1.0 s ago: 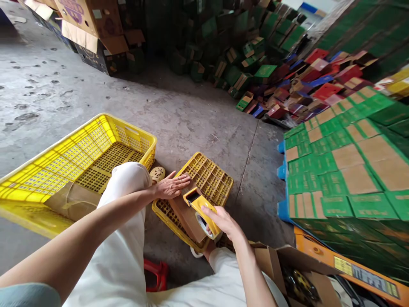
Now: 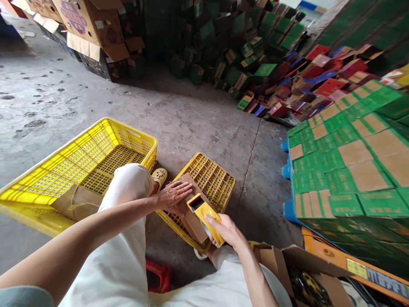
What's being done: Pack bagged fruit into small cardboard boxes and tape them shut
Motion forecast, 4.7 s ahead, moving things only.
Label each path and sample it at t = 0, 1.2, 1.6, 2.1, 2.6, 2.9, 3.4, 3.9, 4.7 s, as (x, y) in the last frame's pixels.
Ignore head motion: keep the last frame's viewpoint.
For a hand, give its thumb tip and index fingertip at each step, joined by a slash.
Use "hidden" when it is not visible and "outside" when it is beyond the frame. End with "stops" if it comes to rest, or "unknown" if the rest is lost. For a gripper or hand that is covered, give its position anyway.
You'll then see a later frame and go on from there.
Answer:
yellow tape dispenser: (207, 219) hidden (218, 236) (218, 236) (219, 242) (219, 244) (221, 244) (221, 253) (223, 256)
left hand: (184, 214)/(193, 190) (188, 226)/(200, 197) (191, 234)/(202, 204) (195, 236)/(203, 209) (196, 236)/(203, 209) (196, 237)/(205, 214) (197, 241)/(208, 216) (195, 243)/(208, 216) (199, 251)/(212, 225)

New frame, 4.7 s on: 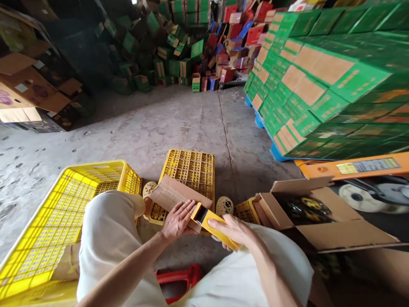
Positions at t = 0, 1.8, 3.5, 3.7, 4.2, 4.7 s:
small brown cardboard box: (178, 203) (171, 192) stops
yellow tape dispenser: (215, 226) (204, 222) (209, 228) (210, 232) (216, 237) (215, 235)
left hand: (197, 235)/(198, 206) (186, 217)/(192, 201) (188, 216)/(193, 199) (188, 217)/(193, 199) (186, 216)/(193, 199) (175, 202)/(179, 186)
right hand: (209, 220)/(216, 230) (199, 216)/(206, 227) (206, 220)/(211, 229) (208, 223)/(213, 232) (211, 229)/(216, 236) unknown

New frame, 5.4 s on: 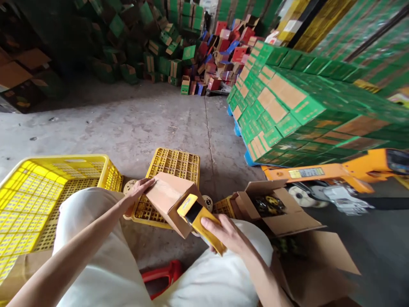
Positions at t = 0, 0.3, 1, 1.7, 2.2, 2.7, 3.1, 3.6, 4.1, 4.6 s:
small brown cardboard box: (174, 202) (176, 207) (149, 190) (149, 195) (154, 187) (152, 189) (157, 186) (160, 186) (160, 184) (164, 183)
yellow tape dispenser: (202, 223) (208, 222) (175, 187) (183, 200) (183, 201) (186, 205) (187, 207) (192, 215) (190, 217) (192, 227)
left hand: (154, 179)/(154, 183) (160, 185)/(163, 185) (151, 171)/(162, 165) (158, 179)/(168, 169) (158, 180)/(168, 170) (163, 182)/(173, 173) (166, 192)/(175, 178) (166, 187)/(175, 177) (173, 206)/(180, 183) (172, 200)/(181, 185)
right hand: (201, 218)/(204, 227) (203, 205)/(207, 225) (167, 171)/(173, 189) (175, 183)/(183, 202) (174, 187)/(185, 207) (178, 189)/(187, 211) (180, 194)/(187, 213) (185, 202)/(191, 220) (185, 205)/(189, 221) (190, 217)/(193, 226)

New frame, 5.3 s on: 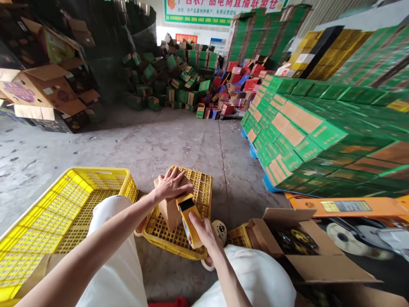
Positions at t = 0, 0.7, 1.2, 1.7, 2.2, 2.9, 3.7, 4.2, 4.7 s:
small brown cardboard box: (171, 202) (175, 218) (178, 230) (178, 230) (178, 229) (180, 229) (180, 229) (181, 233) (180, 233)
yellow tape dispenser: (191, 220) (191, 233) (175, 212) (177, 211) (180, 215) (180, 215) (187, 222) (190, 229) (192, 231)
right hand: (189, 213)/(189, 224) (187, 223)/(193, 240) (170, 201)/(174, 213) (170, 202)/(175, 215) (174, 205)/(180, 220) (175, 206)/(181, 221) (181, 210)/(186, 226) (185, 218)/(191, 232) (187, 219)/(193, 235)

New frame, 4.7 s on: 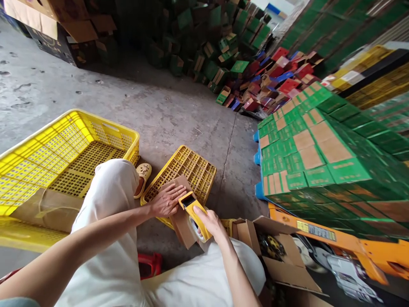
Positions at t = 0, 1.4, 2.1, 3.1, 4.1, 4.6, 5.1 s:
small brown cardboard box: (182, 213) (183, 212) (181, 212) (184, 211) (169, 199) (169, 194) (170, 194)
yellow tape dispenser: (196, 217) (200, 224) (200, 225) (206, 238) (192, 221) (190, 218) hidden
left hand: (177, 204)/(188, 191) (179, 210)/(192, 199) (179, 209)/(190, 200) (174, 182)/(174, 185) (170, 186)/(177, 176) (171, 206)/(182, 189) (174, 201)/(181, 189)
right hand: (195, 205)/(196, 220) (196, 212)/(199, 226) (196, 213)/(199, 228) (203, 227)/(206, 232) (188, 207)/(189, 219) (189, 206)/(187, 219) unknown

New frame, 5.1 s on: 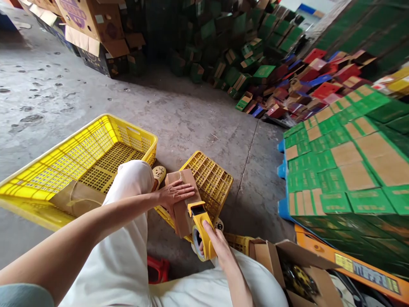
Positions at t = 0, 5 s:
small brown cardboard box: (182, 201) (191, 192)
left hand: (186, 210)/(194, 197) (187, 224)/(202, 213)

